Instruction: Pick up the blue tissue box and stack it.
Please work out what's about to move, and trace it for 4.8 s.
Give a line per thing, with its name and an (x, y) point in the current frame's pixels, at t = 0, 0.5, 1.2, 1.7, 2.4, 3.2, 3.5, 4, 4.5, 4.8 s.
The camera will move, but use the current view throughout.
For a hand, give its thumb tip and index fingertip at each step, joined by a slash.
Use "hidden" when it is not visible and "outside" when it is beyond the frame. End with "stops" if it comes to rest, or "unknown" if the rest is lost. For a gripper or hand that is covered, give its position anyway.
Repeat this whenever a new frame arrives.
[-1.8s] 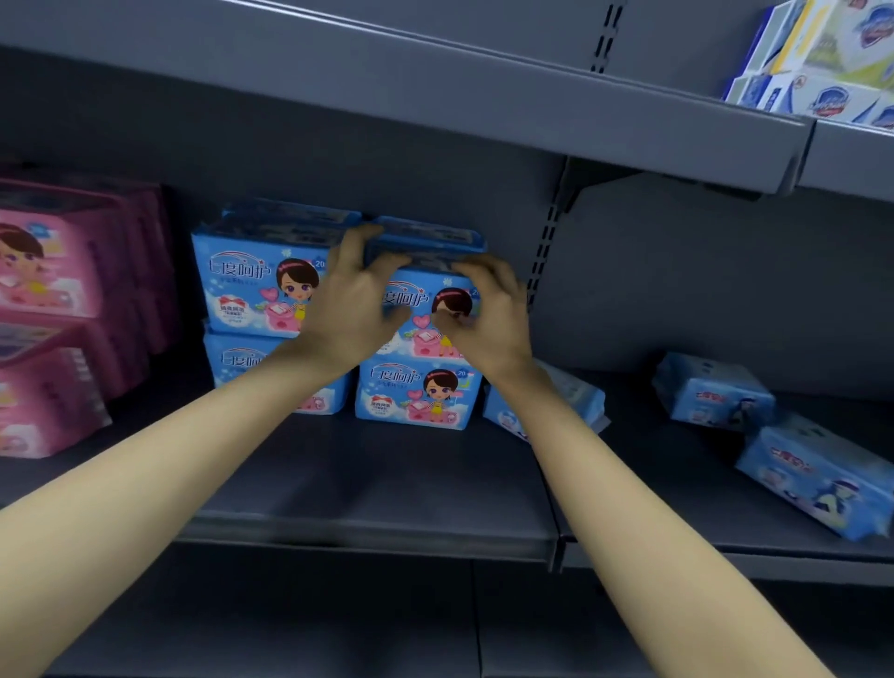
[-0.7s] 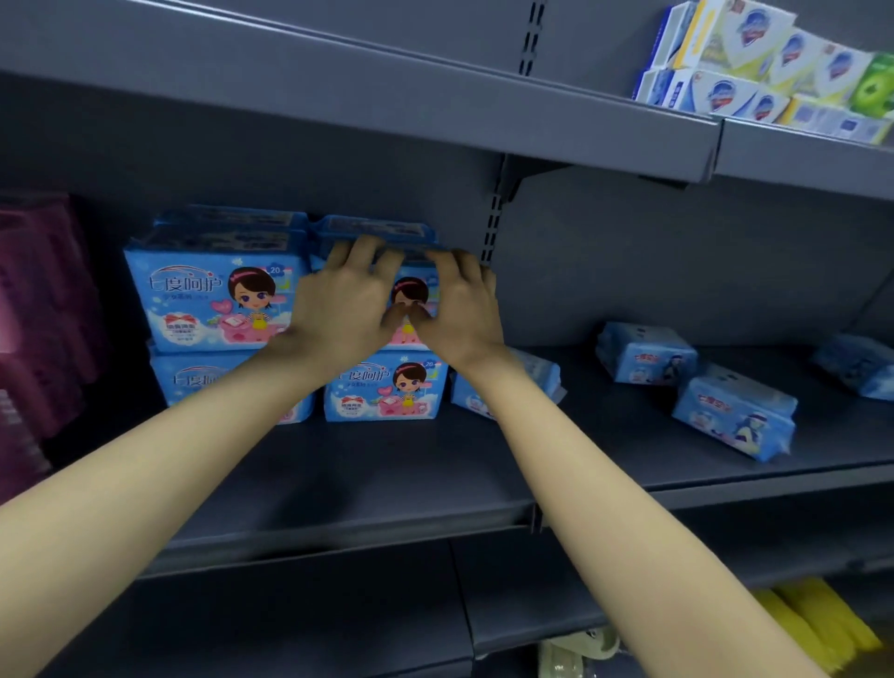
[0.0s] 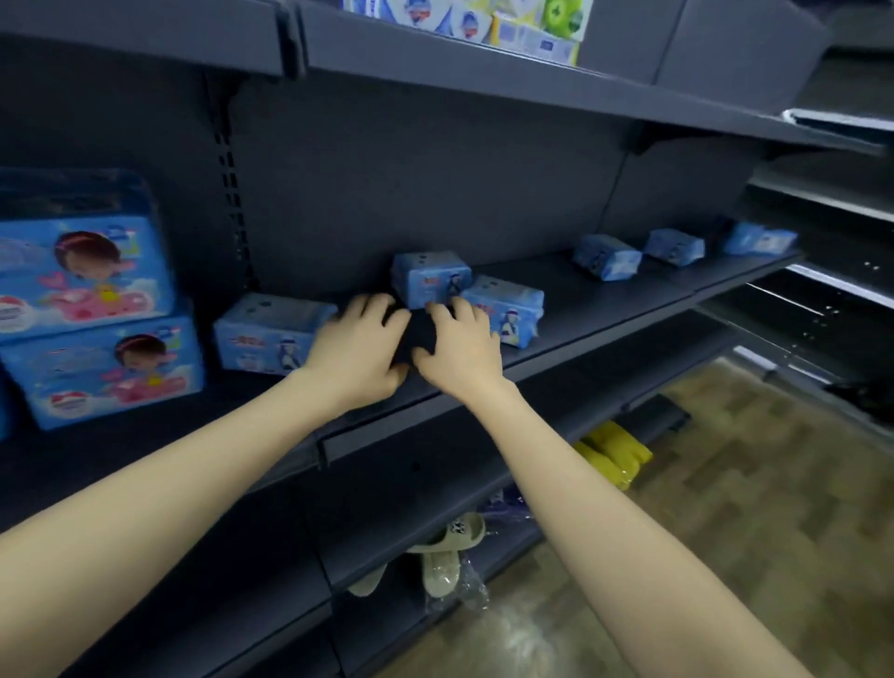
left hand: (408, 357)/(404, 303) (597, 442)/(598, 397) (722, 474)/(723, 441) (741, 417)/(743, 396) (779, 396)/(785, 379) (819, 351)/(820, 334) (806, 342)/(806, 326) (807, 308)/(807, 295) (789, 277)/(787, 265) (782, 270)/(781, 257)
right hand: (416, 346)/(431, 302) (630, 446)/(640, 407) (760, 488)/(775, 464) (773, 432)/(792, 414) (800, 406)/(822, 395) (843, 354)/(851, 344) (827, 344)/(833, 333) (825, 307)/(830, 297) (796, 283)/(802, 273) (787, 273)/(792, 263)

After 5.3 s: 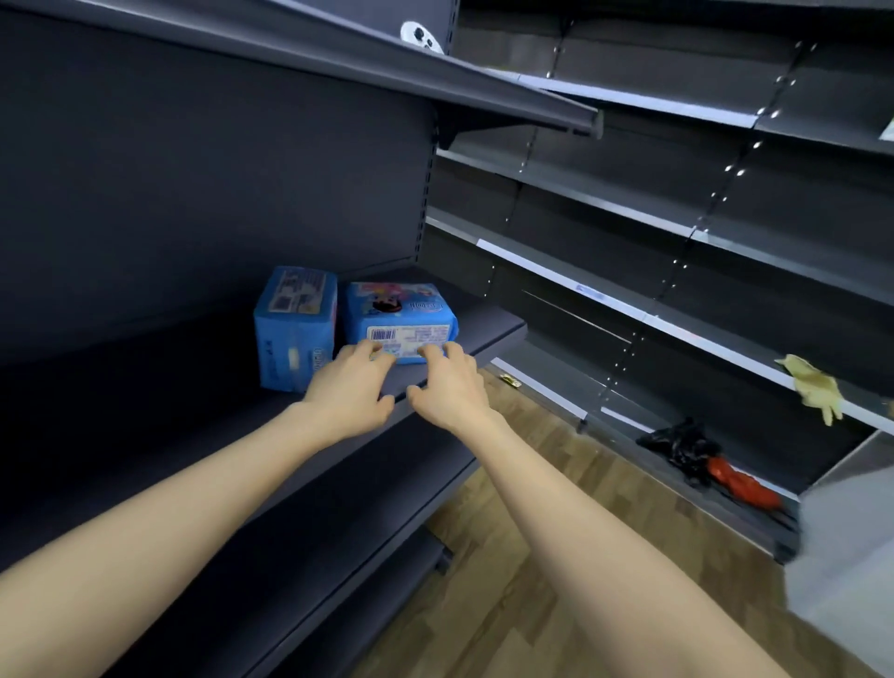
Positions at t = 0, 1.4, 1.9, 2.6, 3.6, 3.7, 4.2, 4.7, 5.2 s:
blue tissue pack with cartoon girl: (296, 326) (278, 320) (242, 309) (268, 323) (252, 267) (248, 270) (243, 292) (199, 328) (153, 404)
left hand: (390, 391)/(389, 357) (300, 338)/(194, 273) (224, 305)/(163, 292) (180, 325)/(231, 357) (280, 330)/(208, 262) (282, 336)/(219, 268) (295, 350)/(266, 306) (160, 337)/(61, 257) (136, 435)/(76, 324)
right hand: (412, 384)/(424, 349) (332, 379)/(306, 345) (308, 359)/(295, 340) (318, 309)/(302, 305) (259, 286)/(251, 282) (272, 287)/(255, 288) (291, 304)/(258, 301) (261, 315)/(232, 318) (213, 350)/(191, 350)

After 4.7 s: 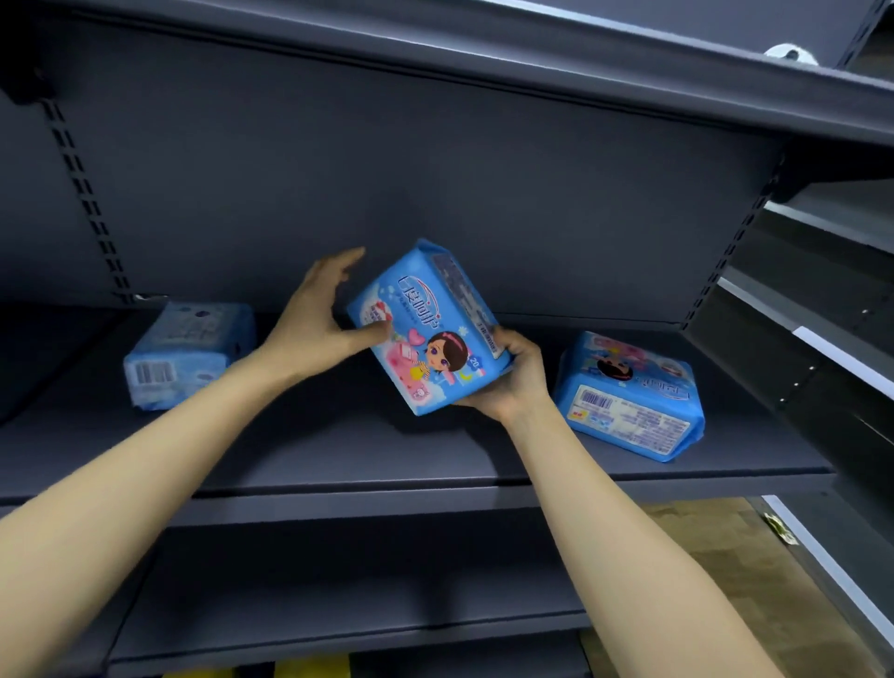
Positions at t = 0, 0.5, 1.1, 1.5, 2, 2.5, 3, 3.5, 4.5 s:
blue tissue pack with cartoon girl: (429, 328) (367, 379) (76, 482) outside outside outside hidden hidden hidden
left hand: (391, 327)/(364, 248) (341, 398)/(347, 298) (23, 529)/outside outside unknown
right hand: (478, 335)/(457, 329) (424, 352)/(412, 345) (213, 409)/(216, 405) outside outside outside outside unknown

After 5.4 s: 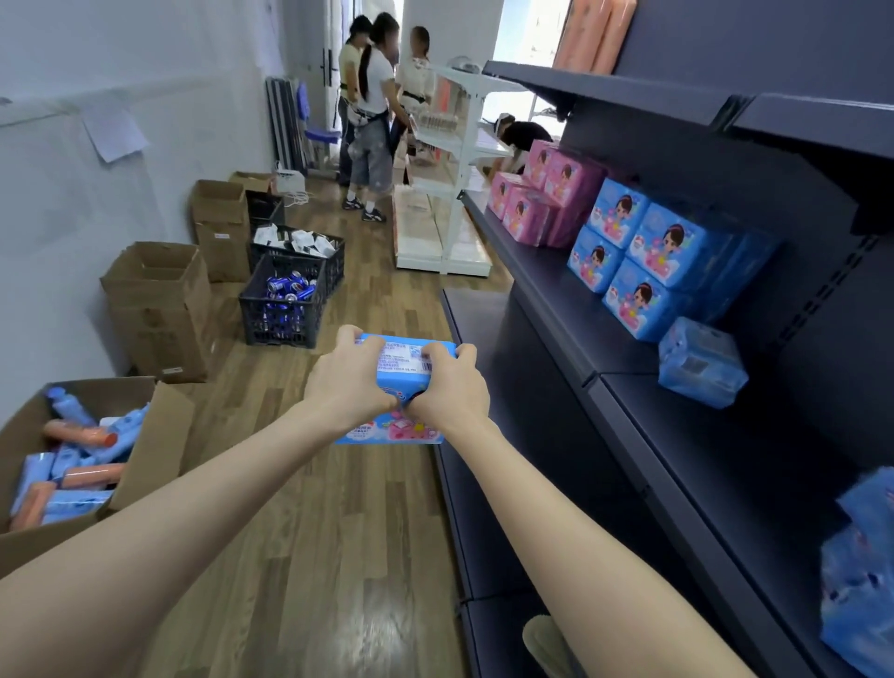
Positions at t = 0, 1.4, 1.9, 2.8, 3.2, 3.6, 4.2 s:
blue tissue pack with cartoon girl: (398, 387) (335, 275) (343, 269) (424, 241) (441, 242) (450, 245) (474, 257)
left hand: (396, 397)/(378, 348) (333, 277)/(322, 252) (340, 269)/(333, 249) (423, 238)/(420, 223) (438, 237)/(441, 223) (446, 239)/(456, 226) (466, 250)/(486, 237)
right hand: (401, 399)/(426, 353) (337, 283)/(354, 260) (347, 276)/(359, 252) (426, 247)/(440, 228) (440, 247)/(459, 232) (447, 250)/(473, 238) (471, 264)/(502, 252)

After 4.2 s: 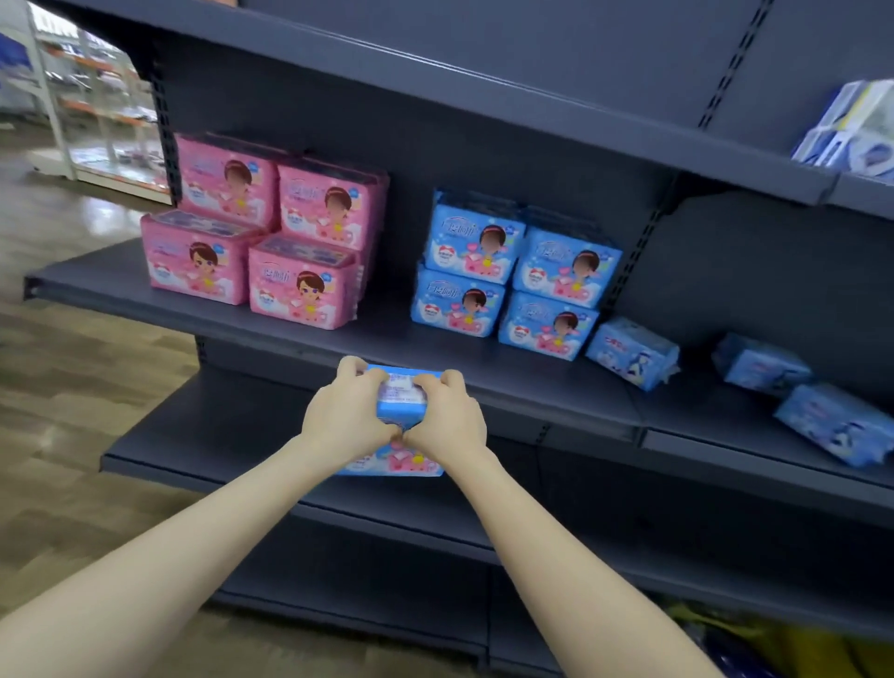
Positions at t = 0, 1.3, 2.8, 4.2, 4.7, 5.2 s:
blue tissue pack with cartoon girl: (398, 418) (464, 326) (461, 317) hidden hidden hidden
left hand: (400, 423)/(382, 375) (469, 331)/(460, 290) (434, 342)/(445, 308) (813, 570)/(856, 551) outside outside
right hand: (401, 430)/(415, 376) (466, 330)/(482, 295) (474, 317)/(483, 289) outside outside outside

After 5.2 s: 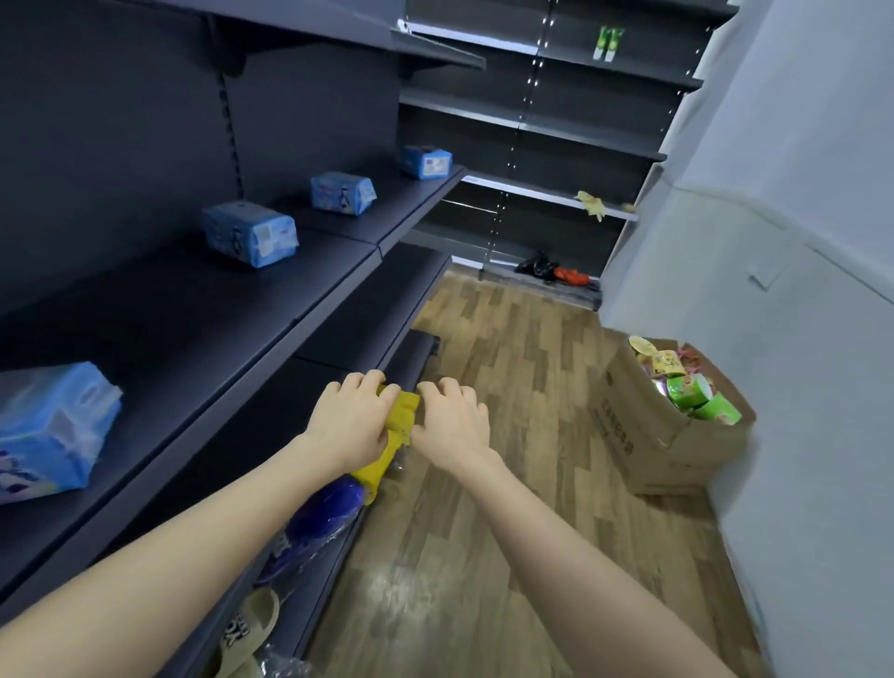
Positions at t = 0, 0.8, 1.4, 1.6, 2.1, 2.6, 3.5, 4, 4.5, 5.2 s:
left hand: (389, 419)/(396, 378) (410, 336)/(413, 306) (468, 277)/(470, 256) (475, 272)/(476, 253) (480, 239)/(480, 228) (472, 210)/(473, 197) (453, 180)/(447, 170) (434, 167)/(418, 141) (429, 167)/(416, 162) (427, 153)/(420, 154)
right hand: (420, 420)/(422, 392) (434, 344)/(437, 320) (494, 282)/(496, 267) (498, 279)/(499, 264) (500, 249)/(503, 238) (488, 221)/(491, 211) (463, 188)/(461, 177) (451, 169)/(451, 151) (438, 165)/(440, 159) (448, 138)/(450, 135)

